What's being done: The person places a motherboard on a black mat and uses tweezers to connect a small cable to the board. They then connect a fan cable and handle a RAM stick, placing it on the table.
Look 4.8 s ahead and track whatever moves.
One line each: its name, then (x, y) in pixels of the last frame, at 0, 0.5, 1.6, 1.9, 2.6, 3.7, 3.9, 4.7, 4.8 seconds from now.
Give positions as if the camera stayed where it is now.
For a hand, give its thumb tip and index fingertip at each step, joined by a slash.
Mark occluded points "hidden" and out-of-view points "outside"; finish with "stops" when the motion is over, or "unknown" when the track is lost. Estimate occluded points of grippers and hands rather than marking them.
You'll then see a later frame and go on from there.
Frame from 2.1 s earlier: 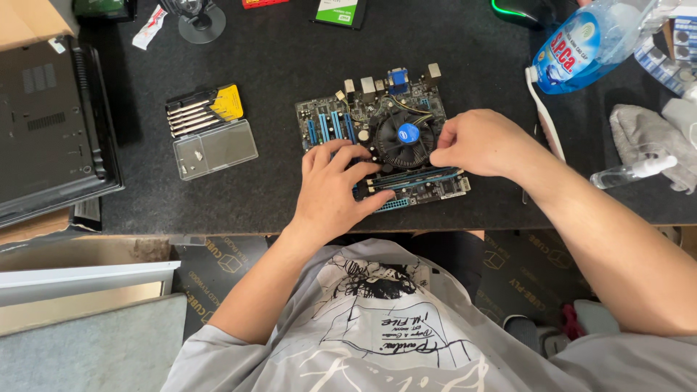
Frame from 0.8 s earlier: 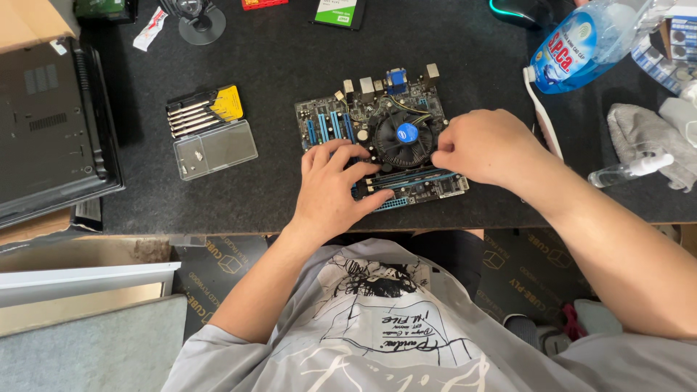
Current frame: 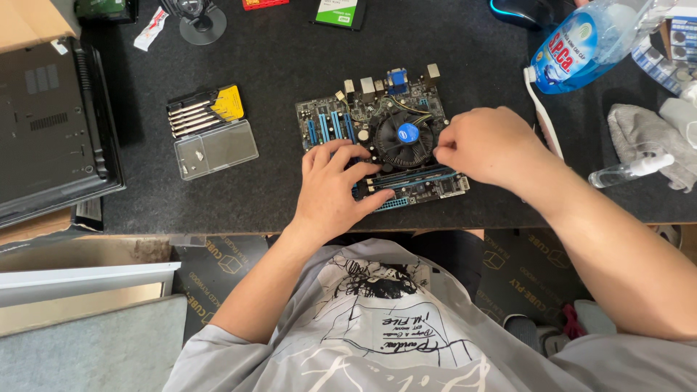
motherboard with CPU fan: (381, 147) (381, 147) (374, 129) (385, 124) (383, 123) (387, 124) (388, 123) (414, 162) (414, 164)
left hand: (389, 197)/(377, 179) (386, 195)/(377, 176) (391, 250)/(320, 161) (364, 211)/(321, 133) (365, 205)/(339, 157) (324, 74)/(327, 73) (326, 69)/(319, 59) (460, 311)/(452, 255) (483, 304)/(472, 254)
right hand: (444, 153)/(449, 161) (463, 147)/(462, 145) (395, 239)/(395, 211) (394, 215)/(393, 202) (373, 201)/(366, 193) (395, 235)/(424, 190) (398, 224)/(439, 175) (481, 211)/(518, 173) (473, 210)/(514, 163)

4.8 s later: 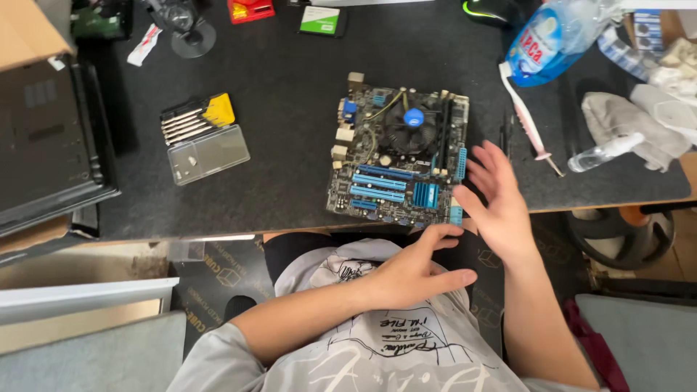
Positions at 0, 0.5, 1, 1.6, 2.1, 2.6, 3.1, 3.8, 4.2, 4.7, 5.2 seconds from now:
motherboard with CPU fan: (400, 154) (401, 148) (401, 149) (400, 147) (389, 141) (364, 127) stops
black RAM stick: (445, 134) (445, 134) (445, 134) (445, 134) (445, 134) (445, 134) (445, 134) (394, 145) (395, 143) (359, 88) (306, 77)
left hand: (473, 282)/(461, 239) (463, 269)/(471, 259) (409, 218)/(388, 186) (409, 217)/(388, 185) (347, 206)/(324, 157) (317, 167)/(298, 130) (340, 154)/(335, 151) (360, 157)/(350, 156) (359, 154)/(353, 153) (310, 142)/(314, 131) (273, 83)/(271, 84)
right hand: (460, 197)/(496, 149) (458, 156)/(476, 121) (441, 157)/(463, 120) (441, 165)/(465, 114) (408, 213)/(441, 164) (300, 267)/(315, 210) (464, 142)/(465, 137) (439, 152)/(440, 148) (443, 147)/(443, 146) (494, 136)/(486, 126) (381, 79)/(375, 78)

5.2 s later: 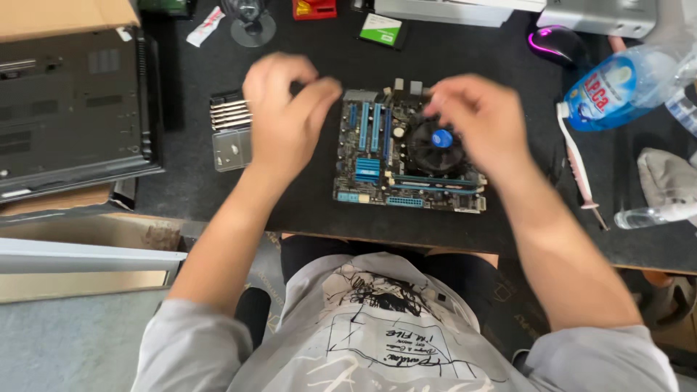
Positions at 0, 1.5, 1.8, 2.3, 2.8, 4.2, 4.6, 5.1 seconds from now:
black RAM stick: (383, 97) (397, 31) (402, 58) (428, 59) stops
green-labelled SSD: (383, 30) (390, 32) (395, 60) (424, 57) stops
left hand: (335, 91)/(334, 92) (381, 30)/(361, 17) (377, 59)/(359, 53) (367, 114)/(352, 87) (382, 214)/(347, 171) (397, 227)/(354, 171) (358, 183)/(338, 121) (394, 222)/(381, 200)
right hand: (439, 102)/(432, 100) (406, 71)/(418, 16) (416, 91)/(416, 43) (474, 92)/(484, 58) (464, 224)/(488, 195) (444, 247)/(451, 228) (388, 271)/(394, 238) (401, 231)/(398, 214)

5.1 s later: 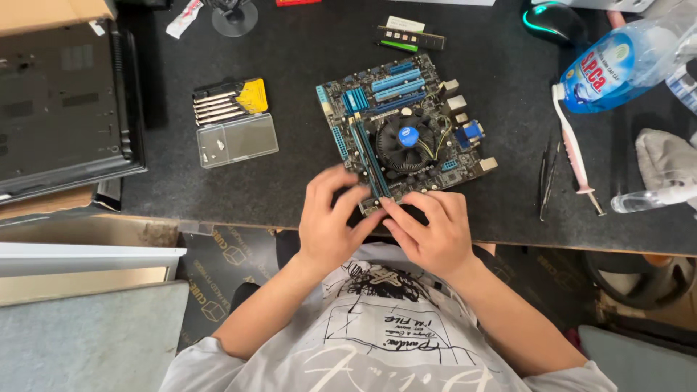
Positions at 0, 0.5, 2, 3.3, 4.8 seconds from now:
motherboard with CPU fan: (401, 128) (400, 130) (397, 161) (412, 165) (382, 152)
left hand: (385, 215)/(369, 193) (383, 218)/(381, 214) (335, 248)/(334, 215) (457, 253)/(457, 190) (330, 239)/(312, 184)
right hand: (390, 224)/(387, 207) (391, 217)/(387, 213) (439, 133)/(466, 104) (467, 179)/(477, 163) (385, 240)/(383, 215)

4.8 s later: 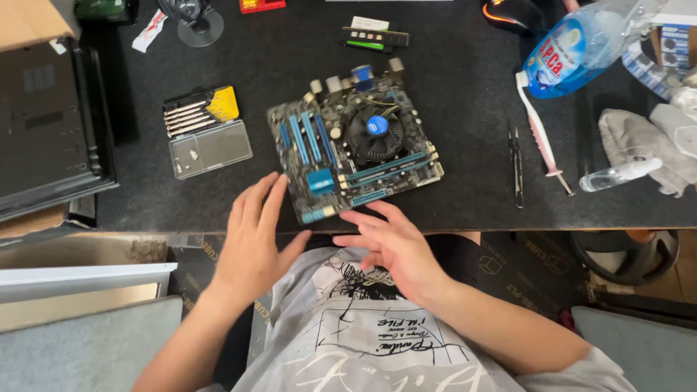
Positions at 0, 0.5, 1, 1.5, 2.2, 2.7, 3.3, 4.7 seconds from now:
motherboard with CPU fan: (355, 147) (345, 134) (354, 133) stops
black RAM stick: (390, 174) (390, 174) (381, 168) (382, 165) (383, 161) (379, 26) (375, 32) (371, 24)
left hand: (311, 237)/(287, 184) (306, 201)/(273, 163) (326, 188)/(311, 165) (343, 171)/(340, 169) (340, 169)/(340, 163) (339, 18)/(340, 32) (347, 21)/(342, 31) outside
right hand: (364, 233)/(363, 210) (445, 164)/(443, 163) (423, 176)/(424, 164) (426, 168)/(427, 167) (427, 164)/(428, 162) (419, 24)/(421, 26) (408, 29)/(415, 40) outside

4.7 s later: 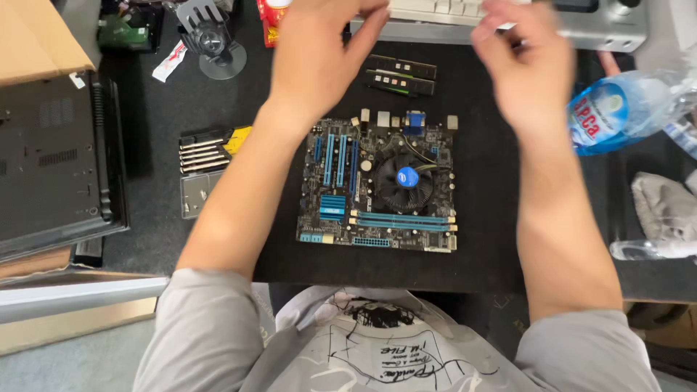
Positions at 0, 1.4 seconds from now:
left hand: (383, 17)/(382, 16) (390, 244)/(371, 218)
right hand: (482, 35)/(486, 13) (435, 210)/(448, 205)

